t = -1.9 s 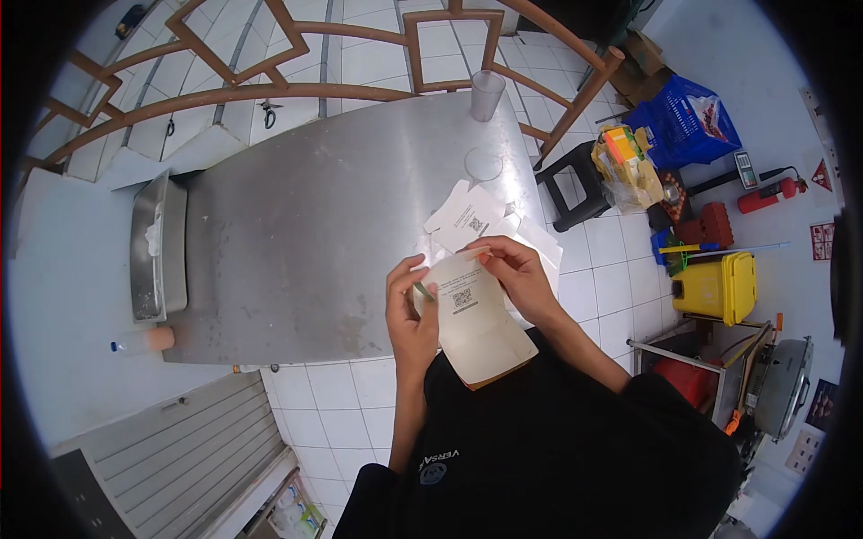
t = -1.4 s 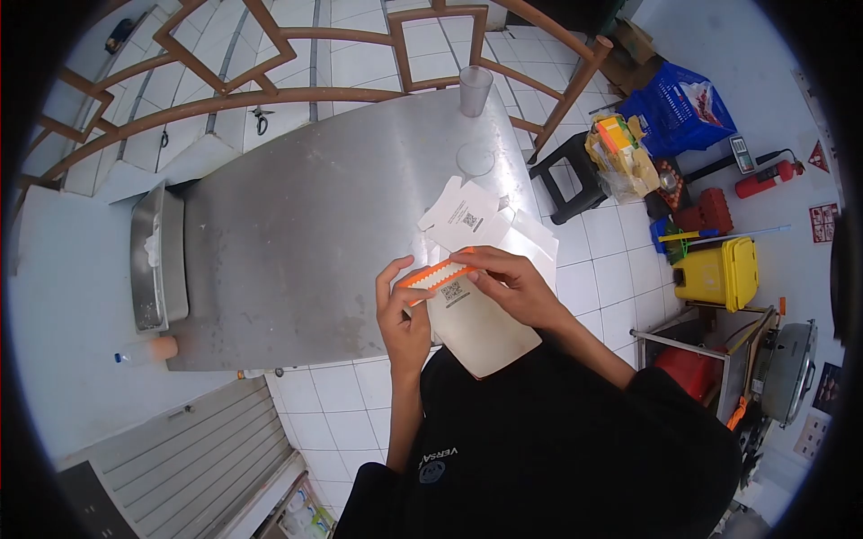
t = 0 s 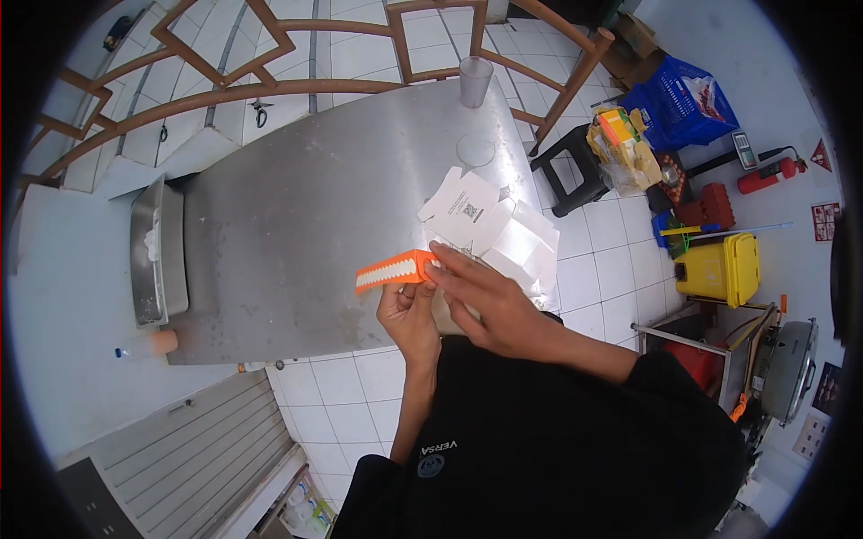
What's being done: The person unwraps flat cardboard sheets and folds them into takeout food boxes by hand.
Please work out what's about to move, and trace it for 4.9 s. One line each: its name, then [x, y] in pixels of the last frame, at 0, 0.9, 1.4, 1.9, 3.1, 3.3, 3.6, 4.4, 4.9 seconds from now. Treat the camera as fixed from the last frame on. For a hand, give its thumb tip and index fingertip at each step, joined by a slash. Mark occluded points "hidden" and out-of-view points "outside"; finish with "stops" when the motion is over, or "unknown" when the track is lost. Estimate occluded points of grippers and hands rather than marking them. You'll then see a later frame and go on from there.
orange, green and white takeout box: [429, 286] [447, 288] [446, 267] [435, 246] [386, 504] [382, 486] [374, 462] [364, 399] [368, 296]
orange, green and white takeout box: hidden hidden hidden hidden hidden hidden hidden [408, 311] [462, 263]
left hand: [430, 278]/[420, 261] [390, 275]/[363, 269] [408, 273]/[405, 270] [423, 281]/[419, 275] [395, 521]/[380, 531] [362, 507]/[350, 515] [348, 491]/[338, 495] [331, 403]/[342, 386] [345, 294]/[338, 297]
right hand: [450, 299]/[432, 266] [467, 228]/[468, 219] [438, 256]/[445, 244] [441, 249]/[442, 239] [379, 509]/[382, 509] [351, 496]/[349, 495] [314, 460]/[289, 447] [308, 373]/[332, 376] [479, 262]/[489, 249]

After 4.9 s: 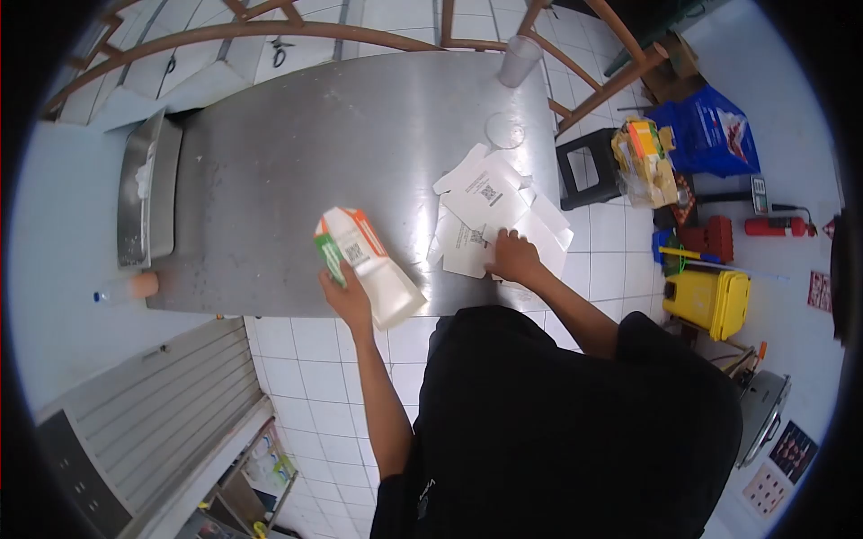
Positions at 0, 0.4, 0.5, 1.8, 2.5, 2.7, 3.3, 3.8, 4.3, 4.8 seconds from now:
orange, green and white takeout box: [368, 267] [388, 242] stops
orange, green and white takeout box: [471, 247] [475, 243] [476, 242] [467, 214] [478, 198] [464, 197] [464, 221] [461, 216] [472, 210] [453, 212]
flat white cardboard sheet with QR code: [506, 209] [506, 209] [510, 198] [621, 173] stops
left hand: [344, 262]/[335, 263] [483, 252]/[474, 248] [492, 254]/[481, 250] [460, 246]/[465, 242] [448, 242]/[452, 253] [459, 242]/[445, 252] [499, 244]/[488, 233] [494, 272]/[481, 258] [489, 254]/[479, 259] [494, 252]/[496, 248]
right hand: [489, 250]/[502, 238] [507, 254]/[515, 246] [506, 258]/[513, 250] [512, 242]/[510, 223] [495, 280]/[492, 257] [504, 267]/[504, 258] [504, 265]/[503, 256] [493, 242]/[502, 246] [502, 241]/[504, 240] [497, 244]/[494, 244]

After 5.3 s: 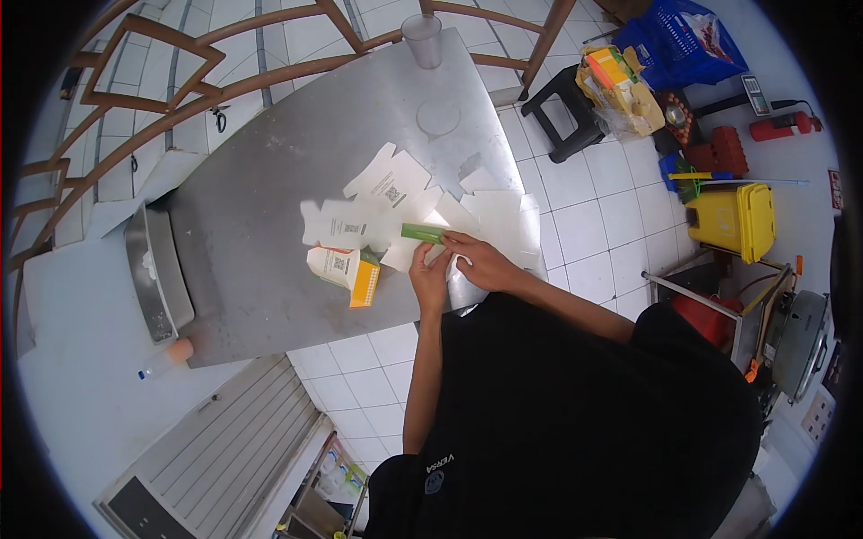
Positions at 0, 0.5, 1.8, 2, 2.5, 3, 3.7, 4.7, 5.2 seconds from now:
orange, green and white takeout box: [382, 229] [408, 219] [436, 204] [437, 204] [440, 202] [494, 210] [466, 233] [447, 257] [382, 263]
left hand: [446, 250]/[441, 238] [410, 254]/[403, 252] [439, 260]/[440, 259] [440, 258]/[439, 258] [442, 258]/[441, 256] [441, 263]/[435, 262] [467, 267]/[436, 256] [438, 242]/[431, 239] [397, 250]/[398, 236]
right hand: [457, 254]/[446, 240] [466, 230]/[469, 223] [452, 257]/[453, 261] [452, 255]/[453, 260] [448, 258]/[446, 260] [460, 251]/[461, 254] [494, 236]/[507, 216] [467, 233]/[461, 209] [431, 260]/[398, 232]

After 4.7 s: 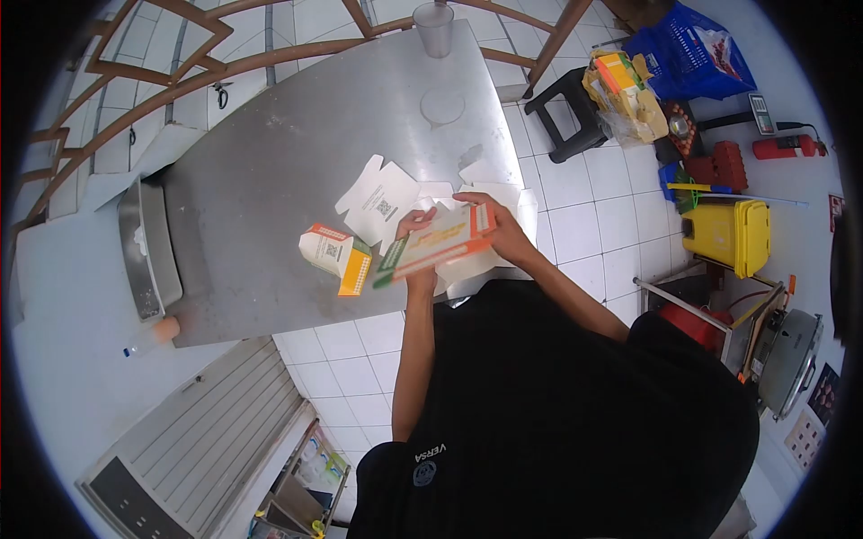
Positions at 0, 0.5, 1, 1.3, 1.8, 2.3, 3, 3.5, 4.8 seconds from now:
orange, green and white takeout box: [442, 245] [376, 246] [366, 276] [361, 261] [376, 238] [405, 224] [436, 231] [438, 244] [423, 273]
left hand: [435, 229]/[427, 226] [393, 233]/[394, 220] [385, 251]/[385, 226] [380, 250]/[377, 233] [417, 250]/[412, 229] [378, 256]/[370, 241] [385, 247]/[382, 240] [399, 255]/[389, 249] [367, 252]/[377, 230]
right hand: [465, 222]/[460, 198] [427, 246]/[396, 214] [403, 253]/[395, 238] [411, 274]/[393, 242] [423, 224]/[429, 217] [404, 229]/[418, 220] [402, 239]/[388, 234] [407, 245]/[395, 236] [428, 227]/[413, 213]

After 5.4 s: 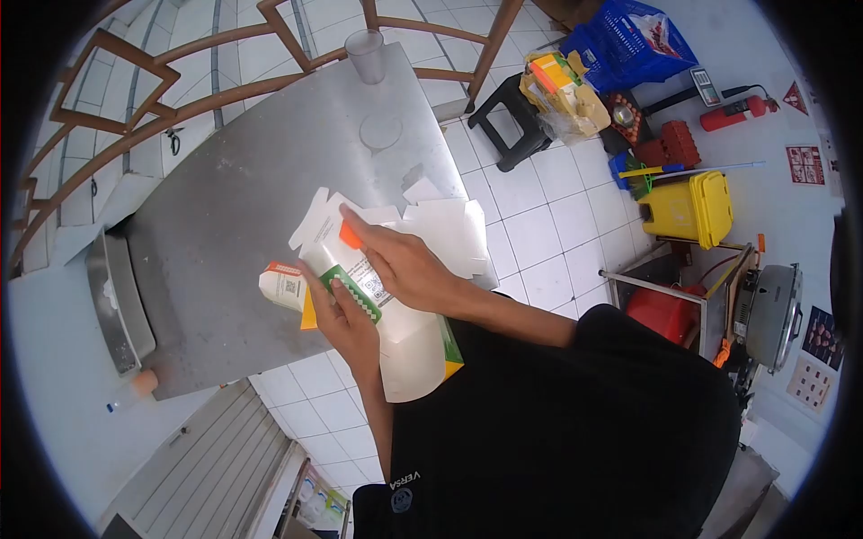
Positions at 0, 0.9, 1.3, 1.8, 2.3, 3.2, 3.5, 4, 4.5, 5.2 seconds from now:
orange, green and white takeout box: [384, 310] [391, 317] [397, 323] [387, 309] [354, 322] [346, 307] [352, 311] [319, 306] [314, 310] [329, 287]
left hand: [336, 282]/[316, 261] [318, 283]/[312, 280] [337, 291]/[337, 291] [332, 289]/[337, 282] [319, 283]/[320, 271] [316, 290]/[318, 280] [323, 291]/[321, 279] [317, 295]/[302, 284] [314, 285]/[309, 271] [306, 294]/[283, 293]
right hand: [366, 250]/[350, 203] [364, 263]/[343, 239] [381, 262]/[361, 274] [372, 265]/[350, 236] [351, 285]/[314, 253] [332, 279]/[322, 271] [335, 278]/[328, 270] [344, 301]/[319, 288] [345, 299]/[321, 277] [352, 205]/[341, 197]

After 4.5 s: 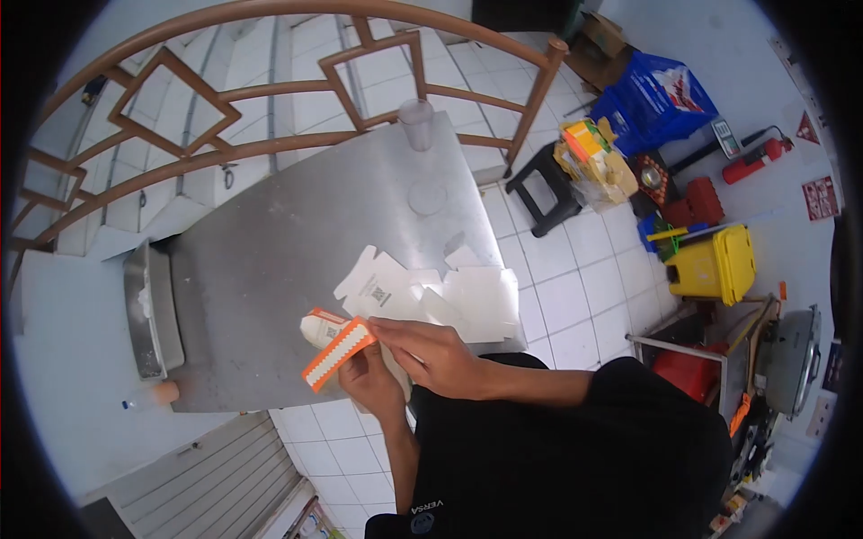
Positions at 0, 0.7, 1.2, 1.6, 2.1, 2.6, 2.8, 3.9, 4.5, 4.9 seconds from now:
orange, green and white takeout box: [367, 357] [384, 339] [383, 370] [361, 377] [287, 452] [305, 486] [284, 477] [313, 486] [367, 451] [354, 392]
left hand: [368, 335]/[364, 323] [363, 343]/[343, 339] [344, 355]/[323, 340] [330, 391]/[314, 384] [279, 463]/[273, 463] [275, 481]/[269, 482] [280, 484]/[272, 485] [268, 458]/[266, 471] [310, 402]/[326, 403] [337, 379]/[360, 371]
right hand: [395, 351]/[377, 330] [410, 272]/[401, 264] [349, 354]/[343, 343] [331, 383]/[322, 372] [294, 450]/[286, 441] [291, 469]/[283, 455] [286, 481]/[272, 468] [291, 444]/[285, 426] [346, 388]/[358, 403] [328, 329]/[338, 335]

